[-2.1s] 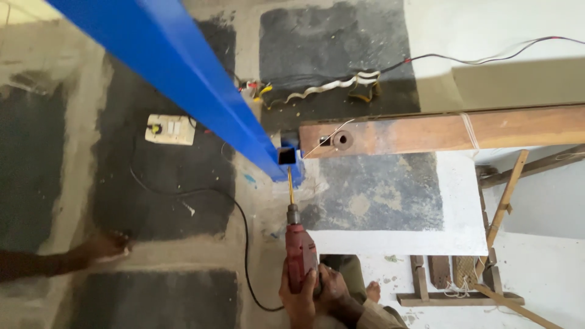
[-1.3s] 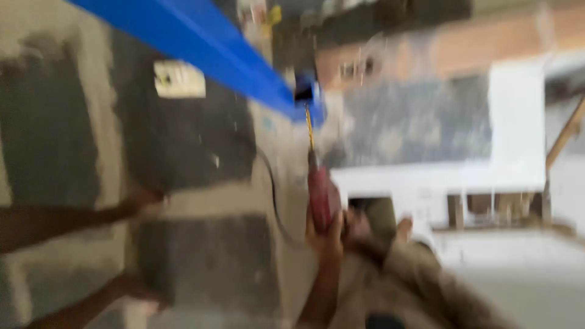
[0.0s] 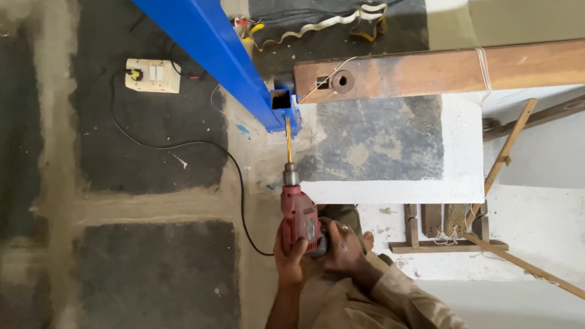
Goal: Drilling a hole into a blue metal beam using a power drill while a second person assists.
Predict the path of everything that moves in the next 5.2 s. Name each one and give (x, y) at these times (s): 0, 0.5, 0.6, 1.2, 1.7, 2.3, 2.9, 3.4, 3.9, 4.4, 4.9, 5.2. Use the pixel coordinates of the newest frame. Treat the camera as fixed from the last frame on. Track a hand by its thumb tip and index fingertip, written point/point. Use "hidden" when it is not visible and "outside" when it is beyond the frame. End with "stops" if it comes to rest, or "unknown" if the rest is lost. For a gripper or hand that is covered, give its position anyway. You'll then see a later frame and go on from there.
red corded power drill: (299, 216) (313, 229) (319, 229) (336, 240) (346, 230) (368, 228) (370, 269) (373, 285) (365, 251) (341, 237) (323, 234) (311, 225)
left hand: (303, 241)/(287, 220) (325, 261)/(313, 228) (332, 261)/(318, 233) (356, 272)/(335, 240) (367, 264)/(349, 228) (358, 244)/(359, 218) (377, 293)/(372, 237) (387, 320)/(386, 255) (383, 286)/(376, 238) (359, 252)/(351, 235) (349, 262)/(327, 250) (332, 246)/(312, 235)
right hand: (315, 252)/(321, 219) (330, 258)/(335, 231) (337, 256)/(340, 232) (352, 262)/(353, 239) (360, 269)/(377, 238) (381, 271)/(410, 248) (464, 326)/(471, 274) (440, 316)/(435, 287) (418, 271)/(417, 251) (375, 290)/(385, 250) (331, 280)/(342, 247) (314, 270)/(320, 237)

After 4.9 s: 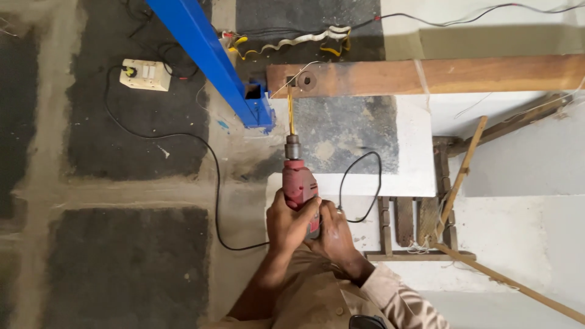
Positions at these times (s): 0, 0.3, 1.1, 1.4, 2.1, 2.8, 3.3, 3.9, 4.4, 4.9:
red corded power drill: (299, 186) (291, 187) (283, 183) (282, 182) (284, 183) (285, 182) (282, 181) (279, 182) (279, 186) (287, 196)
left hand: (318, 199)/(301, 194) (306, 198)/(291, 192) (295, 187)/(284, 185) (295, 186)/(283, 185) (296, 188)/(283, 187) (297, 185)/(286, 184) (294, 184)/(280, 185) (290, 186)/(281, 186) (288, 189)/(279, 187) (301, 211)/(282, 199)
right hand: (306, 236)/(316, 204) (292, 235)/(299, 203) (288, 226)/(292, 200) (287, 227)/(291, 200) (283, 226)/(291, 202) (282, 228)/(289, 209) (281, 226)/(287, 222) (281, 226)/(285, 212) (277, 232)/(286, 213) (294, 226)/(296, 213)

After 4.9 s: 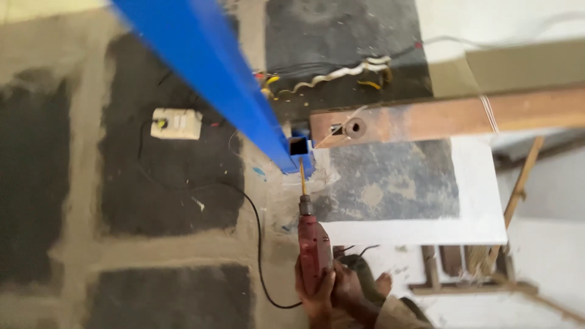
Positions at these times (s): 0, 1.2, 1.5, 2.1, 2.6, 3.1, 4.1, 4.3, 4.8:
red corded power drill: (314, 247) (300, 237) (304, 238) (306, 240) (305, 242) (305, 245) (305, 240) (307, 242) (306, 237)
left hand: (331, 270)/(309, 252) (312, 256)/(293, 240) (315, 255)/(295, 237) (323, 257)/(296, 238) (319, 259)/(300, 241) (319, 260)/(298, 242) (315, 261)/(299, 245) (320, 258)/(299, 239) (313, 252)/(292, 235)
right hand: (321, 280)/(324, 265) (309, 269)/(313, 251) (308, 268)/(314, 251) (309, 273)/(311, 259) (313, 277)/(314, 264) (313, 278)/(315, 263) (314, 277)/(318, 255) stops

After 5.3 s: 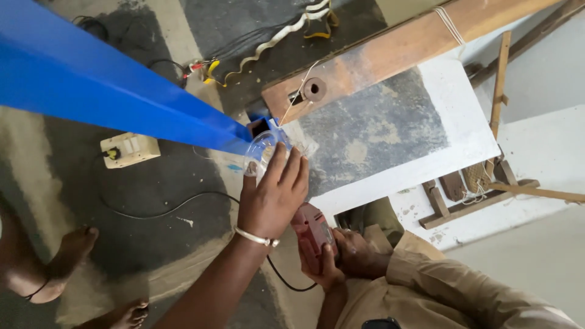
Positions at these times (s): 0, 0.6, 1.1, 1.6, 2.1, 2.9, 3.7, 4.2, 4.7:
left hand: (297, 182)/(301, 156) (284, 168)/(298, 141) (303, 163)/(311, 135) (300, 158)/(311, 137) stops

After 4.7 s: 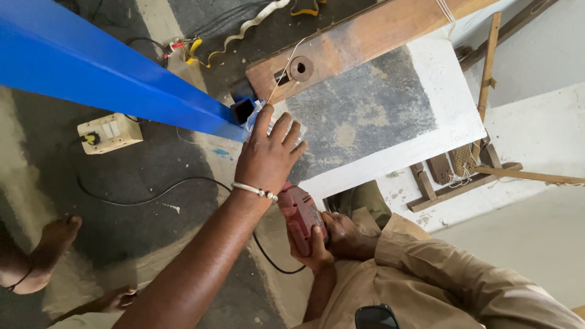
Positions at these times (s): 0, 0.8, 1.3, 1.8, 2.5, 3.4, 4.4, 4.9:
left hand: (291, 143)/(302, 120) (291, 147)/(301, 121) (292, 146)/(303, 122) (289, 142)/(301, 119) (289, 145)/(302, 122) (292, 151)/(301, 124) (311, 220)/(311, 212) (314, 215)/(313, 210)
right hand: (315, 236)/(318, 221) (319, 239)/(320, 220) (320, 239)/(318, 225) (320, 232)/(320, 215) (317, 237)/(316, 226) (319, 248)/(322, 227) (348, 247)/(343, 225) (346, 244)/(341, 222)

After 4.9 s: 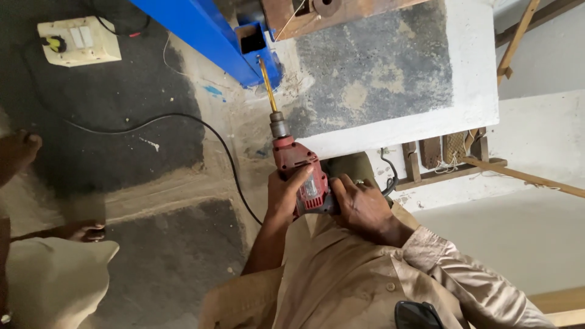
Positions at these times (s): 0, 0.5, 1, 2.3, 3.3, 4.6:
red corded power drill: (298, 167) (310, 180) (318, 184) (312, 177) (293, 170) (293, 173)
left hand: (307, 167)/(307, 163) (326, 190)/(316, 174) (341, 202)/(328, 176) (330, 190)/(320, 171) (304, 170)/(303, 165) (299, 167)/(293, 159)
right hand: (337, 205)/(336, 181) (346, 203)/(344, 185) (343, 201)/(346, 186) (342, 207)/(342, 182) (319, 214)/(332, 189) (326, 214)/(331, 199)

